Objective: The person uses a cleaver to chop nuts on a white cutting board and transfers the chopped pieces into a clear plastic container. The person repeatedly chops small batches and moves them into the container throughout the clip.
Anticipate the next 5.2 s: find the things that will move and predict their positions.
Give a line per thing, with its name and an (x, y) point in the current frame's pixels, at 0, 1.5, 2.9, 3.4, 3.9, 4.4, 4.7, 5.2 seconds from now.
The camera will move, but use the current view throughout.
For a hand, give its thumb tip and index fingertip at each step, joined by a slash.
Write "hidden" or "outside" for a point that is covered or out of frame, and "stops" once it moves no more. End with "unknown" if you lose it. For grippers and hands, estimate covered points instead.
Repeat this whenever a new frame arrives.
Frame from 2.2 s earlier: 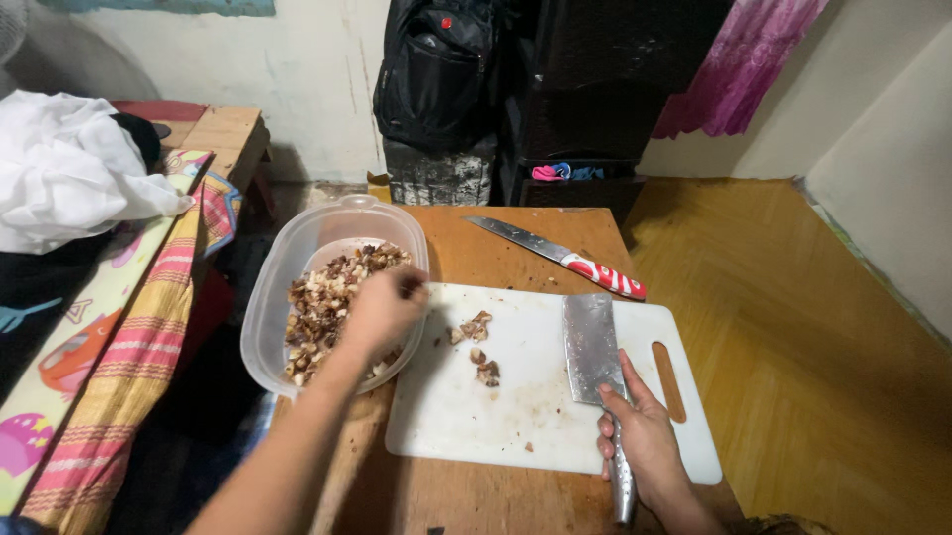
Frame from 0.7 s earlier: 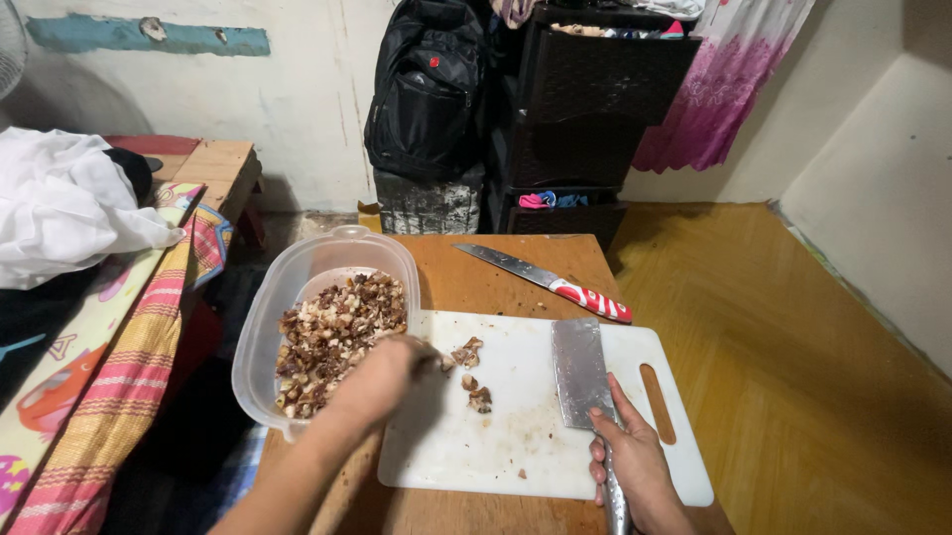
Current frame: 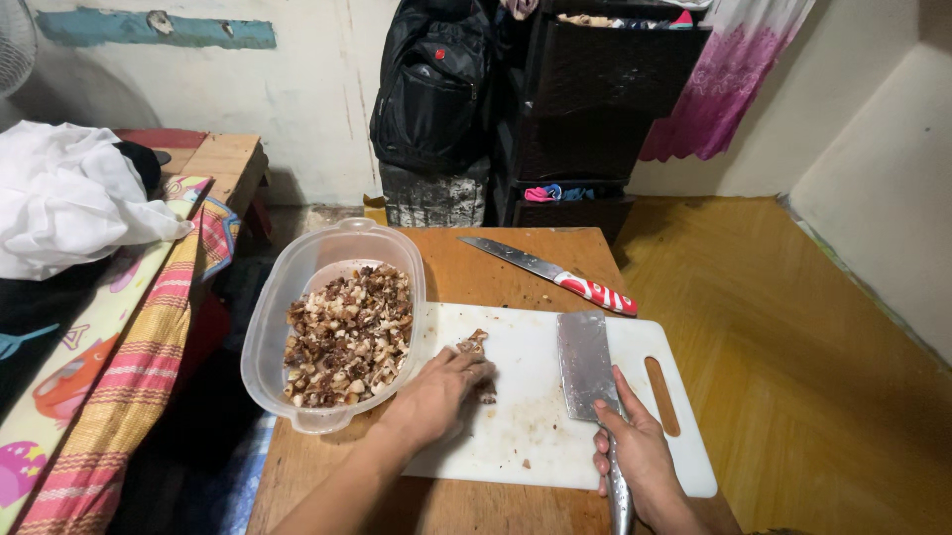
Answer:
steel cleaver: (592, 391) (537, 396) (556, 373) (531, 388) (548, 387) (530, 395) (538, 394) (526, 396)
left hand: (456, 397)/(490, 365) (508, 387)/(503, 374) (495, 375)/(500, 368) (497, 376)/(495, 362) (476, 367)/(477, 359) (484, 377)/(481, 358) stops
right hand: (594, 402)/(614, 370) (554, 428)/(550, 369) (552, 387)/(572, 343) (529, 405)/(546, 363) (545, 400)/(565, 357) (531, 417)/(542, 373) (554, 427)/(560, 381) (536, 417)/(533, 365)

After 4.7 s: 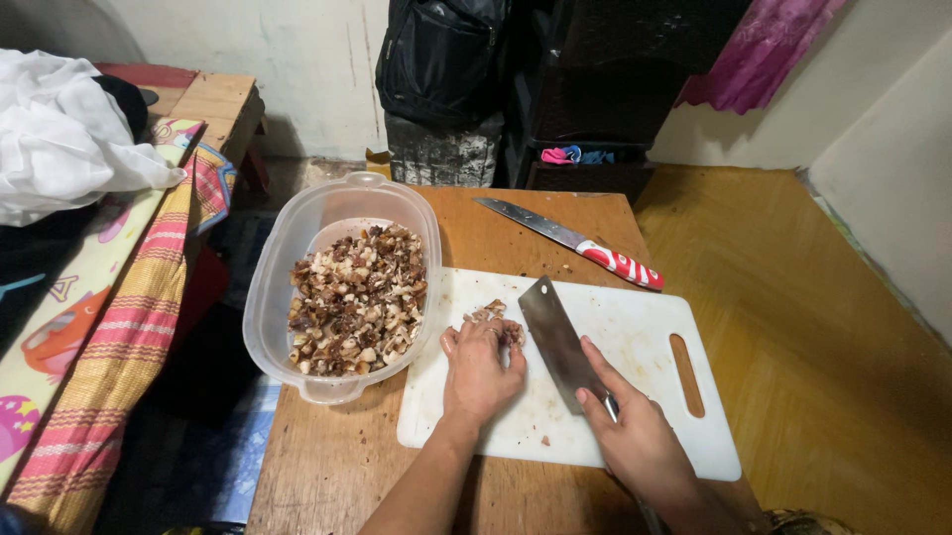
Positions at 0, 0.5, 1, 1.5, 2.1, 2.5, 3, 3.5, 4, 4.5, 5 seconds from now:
steel cleaver: (570, 367) (562, 371) (530, 340) (540, 352) (600, 354) (586, 368) (587, 373) (586, 369) (583, 372) (577, 373) (572, 376)
left hand: (514, 352)/(512, 337) (513, 344)/(513, 336) (518, 348)/(510, 334) (518, 349)/(507, 340) (517, 340)/(518, 319) (538, 346)/(521, 321) (525, 352)/(522, 335) (532, 352)/(520, 339) (523, 358)/(517, 334) (531, 357)/(520, 335) (532, 353)/(522, 340)
right hand: (587, 403)/(593, 355) (573, 394)/(570, 338) (551, 386)/(544, 325) (561, 399)/(555, 337) (605, 376)/(617, 318) (593, 397)/(600, 344) (596, 398)/(602, 347) (598, 398)/(606, 346) (596, 399)/(601, 346) (592, 401)/(594, 344) (587, 404)/(591, 349)

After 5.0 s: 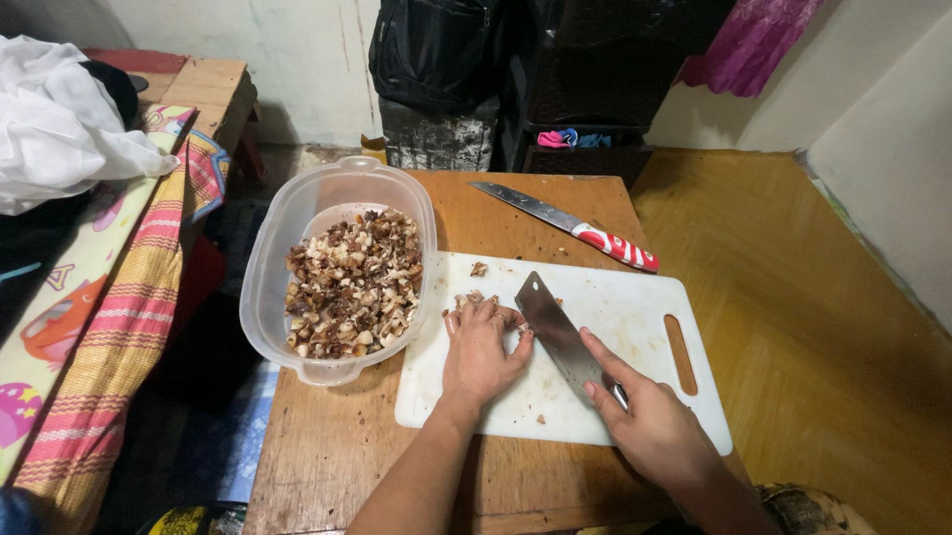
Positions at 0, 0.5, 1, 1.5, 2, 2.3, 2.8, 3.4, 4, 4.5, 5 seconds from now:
steel cleaver: (567, 357) (565, 354) (545, 328) (546, 336) (526, 318) (539, 331) (548, 328) (534, 325) (574, 355) (586, 356) (586, 356)
right hand: (581, 383)/(585, 331) (583, 382)/(583, 331) (562, 358)/(557, 300) (570, 378)/(564, 319) (551, 365)/(541, 307) (568, 386)/(563, 327) (575, 370)/(560, 310) (572, 390)/(554, 325) (580, 383)/(586, 330) (595, 378)/(605, 335) (596, 380)/(605, 335)

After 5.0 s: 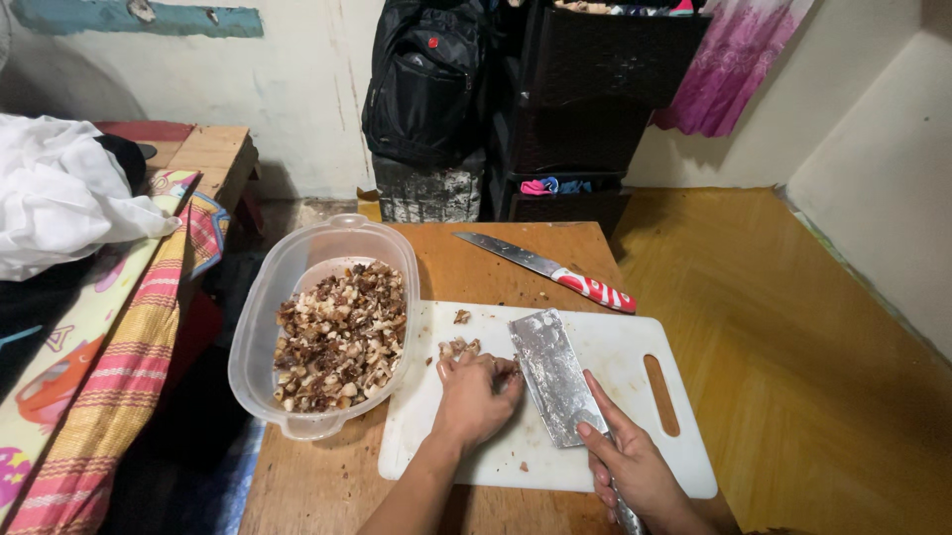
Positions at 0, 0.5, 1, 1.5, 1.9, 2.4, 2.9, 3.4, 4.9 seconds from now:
steel cleaver: (565, 401) (568, 403) (567, 400) (574, 394) (572, 394) (572, 395) (573, 395) (573, 394) (519, 373)
left hand: (517, 383)/(516, 372) (483, 374)/(488, 364) (521, 347)/(506, 338) (485, 353)/(496, 343) (338, 341)/(343, 326) (373, 327)/(379, 311) (481, 375)/(492, 366) (487, 380)/(493, 369) (495, 367)/(491, 366)
right hand: (575, 425)/(584, 380) (576, 421)/(588, 379) (577, 431)/(582, 378) (584, 421)/(594, 380) (582, 422)/(594, 380) (581, 424)/(591, 377) (580, 421)/(592, 378) (579, 422)/(591, 375) (536, 403)/(530, 348)

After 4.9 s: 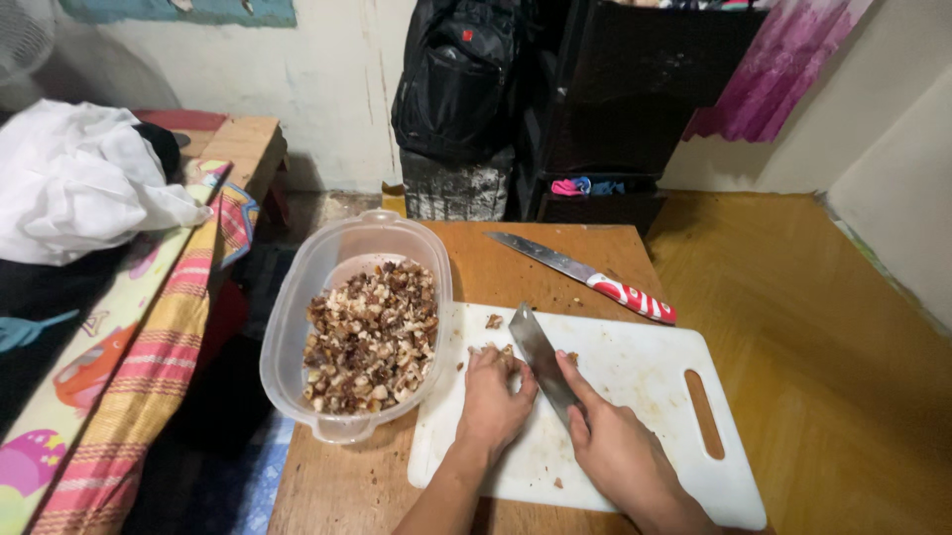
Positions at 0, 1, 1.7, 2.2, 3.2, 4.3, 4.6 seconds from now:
steel cleaver: (553, 380) (551, 378) (553, 385) (567, 389) (578, 411) (606, 408) (605, 406)
left hand: (527, 373)/(522, 371) (540, 218)/(538, 198) (559, 261)/(559, 239) (529, 382)/(518, 374) (519, 373)/(515, 368) (536, 387)/(548, 373) (520, 382)/(522, 377)
right hand: (571, 413)/(565, 355) (575, 415)/(563, 356) (575, 421)/(562, 366) (575, 412)/(574, 350) (590, 443)/(592, 384) (608, 431)/(622, 382) (608, 432)/(624, 384)

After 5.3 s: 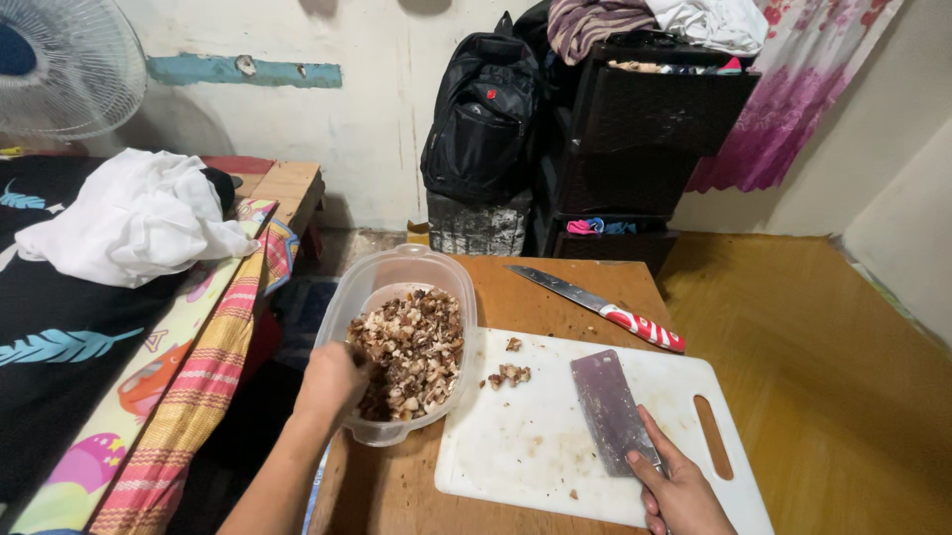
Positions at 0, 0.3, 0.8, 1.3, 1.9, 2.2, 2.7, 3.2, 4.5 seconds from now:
steel cleaver: (620, 431) (620, 428) (622, 428) (596, 422) (588, 419) (584, 418) (575, 413) (568, 410) (630, 415)
small pile of brown nut pieces: (509, 376) (509, 376) (517, 367) (528, 377) (511, 375) (528, 378) (532, 382) (535, 386) (558, 376)
left hand: (371, 362)/(366, 359) (424, 346)/(430, 334) (507, 380)/(515, 370) (534, 389)/(533, 384) (515, 383)/(514, 377) (538, 390)/(531, 388) (540, 396)/(532, 392) (541, 395)/(533, 395) (553, 386)/(563, 377)
right hand: (622, 457)/(636, 413) (627, 453)/(636, 414) (629, 449)/(641, 411) (599, 451)/(613, 399) (601, 450)/(606, 396) (598, 456)/(602, 398) (598, 452)/(591, 398) (592, 450)/(586, 395) (628, 426)/(654, 391)

